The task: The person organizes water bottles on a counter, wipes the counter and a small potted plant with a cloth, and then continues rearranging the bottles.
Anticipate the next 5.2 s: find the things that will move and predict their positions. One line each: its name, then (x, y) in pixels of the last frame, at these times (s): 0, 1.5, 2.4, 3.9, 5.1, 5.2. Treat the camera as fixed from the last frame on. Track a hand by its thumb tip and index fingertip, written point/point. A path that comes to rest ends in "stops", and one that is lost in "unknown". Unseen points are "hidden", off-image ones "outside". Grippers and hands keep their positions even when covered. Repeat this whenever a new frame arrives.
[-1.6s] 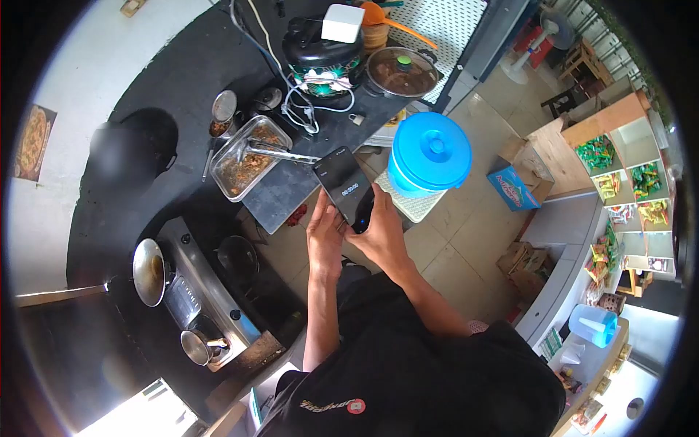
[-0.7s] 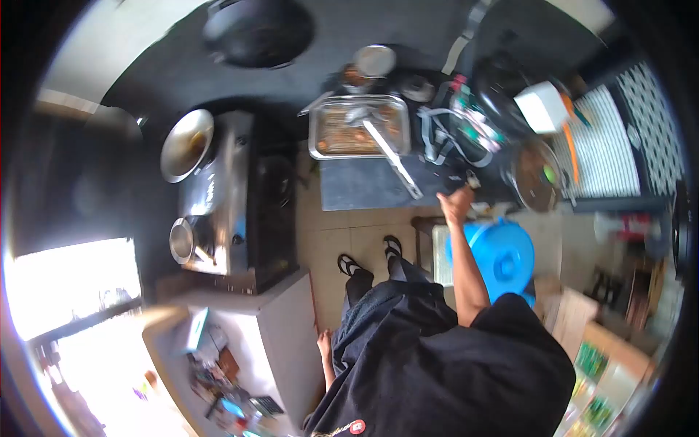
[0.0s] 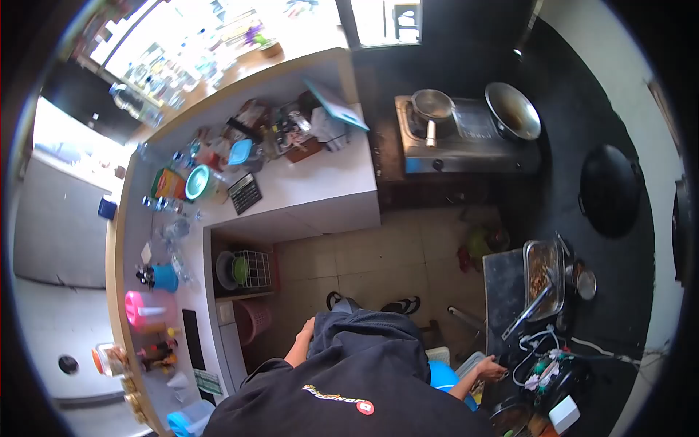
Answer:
water bottle with light blue cap and green label: hidden (181, 65) (196, 61) (220, 166) (249, 170) (248, 170)
small water bottle with dark blue cap: hidden (195, 52) (219, 47) (234, 144) (261, 154) (262, 155)
left hand: (321, 319)/(318, 321) (177, 91)/(176, 90) (205, 57)/(195, 63) (227, 174)/(220, 160) (252, 176)/(241, 162) (250, 177)/(238, 162)
right hand: (496, 358)/(507, 370) (212, 63)/(220, 53) (212, 56)/(221, 46) (235, 160)/(242, 137) (260, 168)/(266, 145) (260, 168)/(267, 145)

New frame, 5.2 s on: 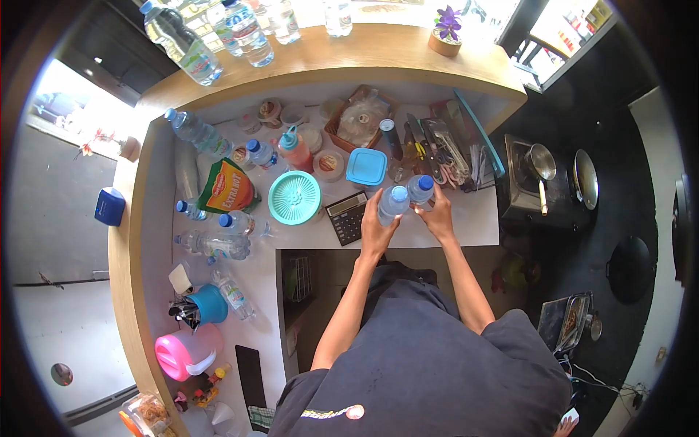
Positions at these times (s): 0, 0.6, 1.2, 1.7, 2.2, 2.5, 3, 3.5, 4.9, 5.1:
water bottle with dark blue cap and blue label: (248, 33) (248, 33) (246, 29) (245, 30) (270, 8) (302, 1) (481, 153) (453, 214) (441, 211) (441, 211)
clear water bottle with light blue cap: (337, 15) (337, 15) (337, 15) outside outside outside (548, 183) (484, 208) (470, 204) (469, 205)
left hand: (399, 216)/(380, 189) (281, 197)/(285, 188) (257, 31)/(223, 37) (260, 26)/(241, 30) (292, 7)/(265, 8) (341, 13)/outside (508, 219)/(474, 167) (465, 232)/(450, 204) (437, 232)/(421, 216) (400, 260)/(399, 257)
right hand: (412, 206)/(425, 178) (445, 195)/(448, 188) (330, 5)/outside outside (324, 2)/outside (363, 7)/outside (511, 196)/(542, 163) (468, 219)/(483, 199) (455, 218)/(469, 195) (488, 221)/(491, 217)

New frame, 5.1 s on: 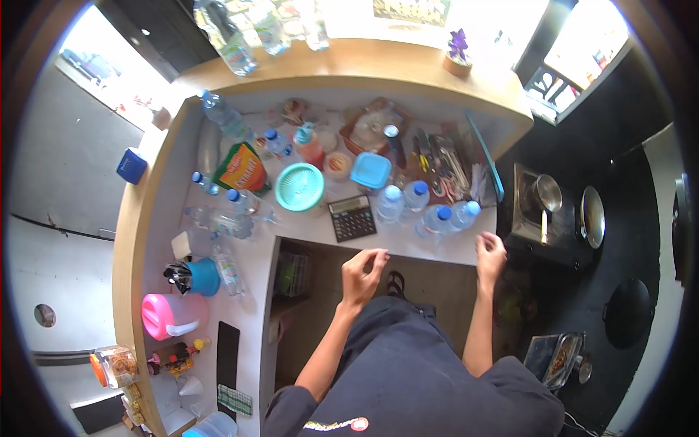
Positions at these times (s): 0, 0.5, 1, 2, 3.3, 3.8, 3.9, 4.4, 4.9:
large water bottle with green label: (225, 35) (225, 35) (225, 35) (213, 35) (181, 269) (211, 275) (213, 275) (209, 279) (206, 278)
large water bottle with green label: (268, 24) (268, 24) (268, 24) (260, 7) (183, 214) (220, 232) (218, 235) (204, 243) (197, 243)
left hand: (384, 254)/(383, 252) (228, 131)/(232, 122) (219, 27)/(195, 37) (221, 27)/(203, 32) (182, 266)/(164, 270) (214, 270)/(196, 275) (217, 272)/(193, 276) (214, 274)/(191, 278) (212, 274)/(188, 279)
right hand: (481, 237)/(484, 234) (322, 112)/(328, 103) (246, 11)/outside (240, 15)/(258, 1) (174, 240)/(171, 204) (214, 254)/(214, 219) (214, 257)/(212, 222) (205, 263)/(199, 229) (201, 263)/(194, 227)

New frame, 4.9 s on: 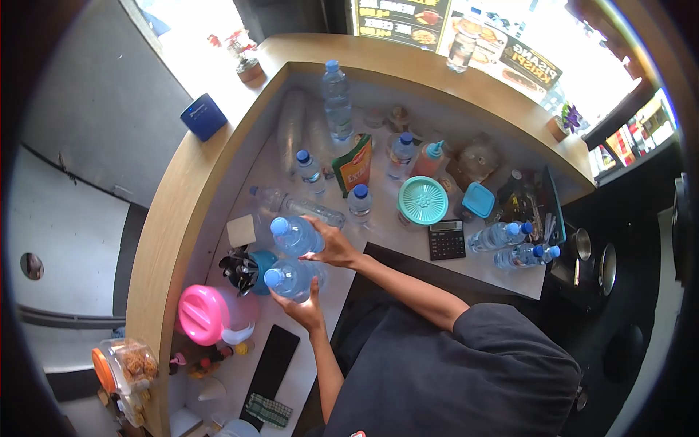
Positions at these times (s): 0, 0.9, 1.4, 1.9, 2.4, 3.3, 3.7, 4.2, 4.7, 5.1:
small water bottle with pale label: (464, 42) (464, 42) (458, 39) (458, 52) (418, 117) (344, 237) stops
jar with round teal lid: (423, 201) (423, 201) (423, 201) (423, 201) (423, 201) (423, 201) (423, 201) (423, 201) (423, 201) (405, 194)
left hand: (316, 277)/(271, 277) (466, 53)/(453, 41) (473, 39)/(455, 28) (475, 45)/(466, 33) (437, 140)/(412, 113) (355, 245)/(332, 235) (356, 242)/(332, 234) (360, 261)/(334, 249) (358, 284)/(356, 278) (398, 248)/(393, 242)
right hand: (302, 261)/(301, 216) (479, 47)/(496, 47) (461, 40)/(476, 38) (463, 40)/(472, 34) (422, 143)/(428, 114) (352, 248)/(350, 224) (354, 247)/(351, 220) (358, 249)/(360, 225) (435, 206)/(442, 202) (419, 199)/(425, 197)

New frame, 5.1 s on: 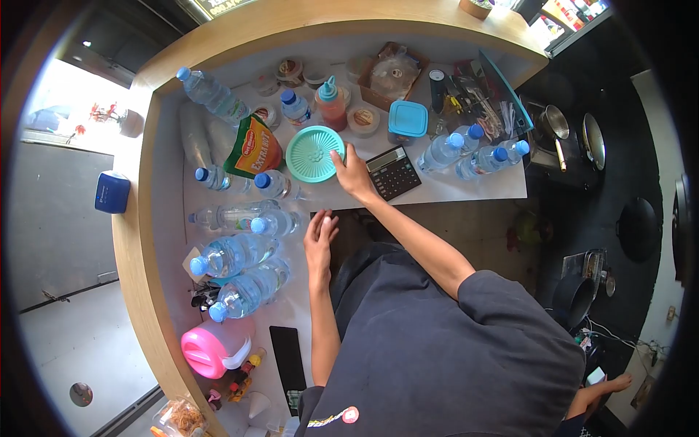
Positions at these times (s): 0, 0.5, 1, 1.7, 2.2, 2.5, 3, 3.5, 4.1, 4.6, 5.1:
green checkered cloth: (296, 401) (296, 401) (296, 401) (305, 408) (299, 407) (302, 377) (357, 302) (378, 229) (394, 121) outside outside
left hand: (326, 218)/(324, 210) (329, 235)/(333, 234) (308, 296)/(309, 296) (314, 402)/(315, 409) (306, 397)/(302, 391) (309, 367)/(306, 358) (347, 298)/(341, 290) (358, 234)/(357, 222) (357, 144)/(355, 130) (360, 129)/(367, 127) (336, 210)/(338, 210)
right hand: (332, 153)/(341, 145) (358, 166)/(360, 170) (326, 245)/(343, 243) (311, 373)/(314, 367) (294, 386)/(299, 387) (303, 357)/(301, 357) (357, 288)/(346, 280) (391, 216)/(388, 205) (417, 102)/(405, 112) outside (376, 19)/(363, 6)

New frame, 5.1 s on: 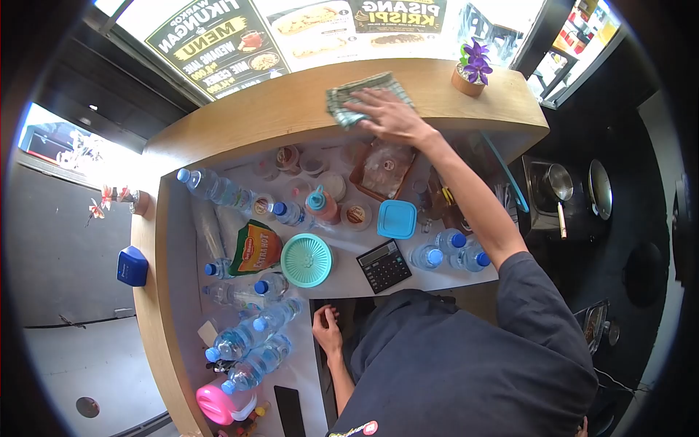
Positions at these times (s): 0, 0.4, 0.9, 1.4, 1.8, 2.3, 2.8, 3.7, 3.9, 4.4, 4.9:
green checkered cloth: (368, 101) (348, 85) (396, 76) (326, 103) (408, 77) (402, 89) (351, 79) (234, 119) (241, 128) (351, 80) (273, 102)
left hand: (327, 309)/(330, 306) (315, 326)/(314, 324) (302, 334)/(301, 331) (294, 332)/(296, 330) (291, 327)/(287, 324) (290, 324)/(282, 328) (284, 323)/(276, 326) (284, 319)/(277, 322) (285, 319)/(278, 322) (327, 337)/(332, 343) (327, 329)/(331, 336)
right hand: (359, 123)/(346, 103) (325, 98)/(328, 77) (372, 82)/(380, 63) (315, 121)/(310, 97) (388, 83)/(397, 64) (389, 103)/(386, 80) (331, 93)/(335, 70) (224, 134)/(222, 114) (234, 146)/(228, 126) (331, 88)/(343, 67) (260, 116)/(262, 94)

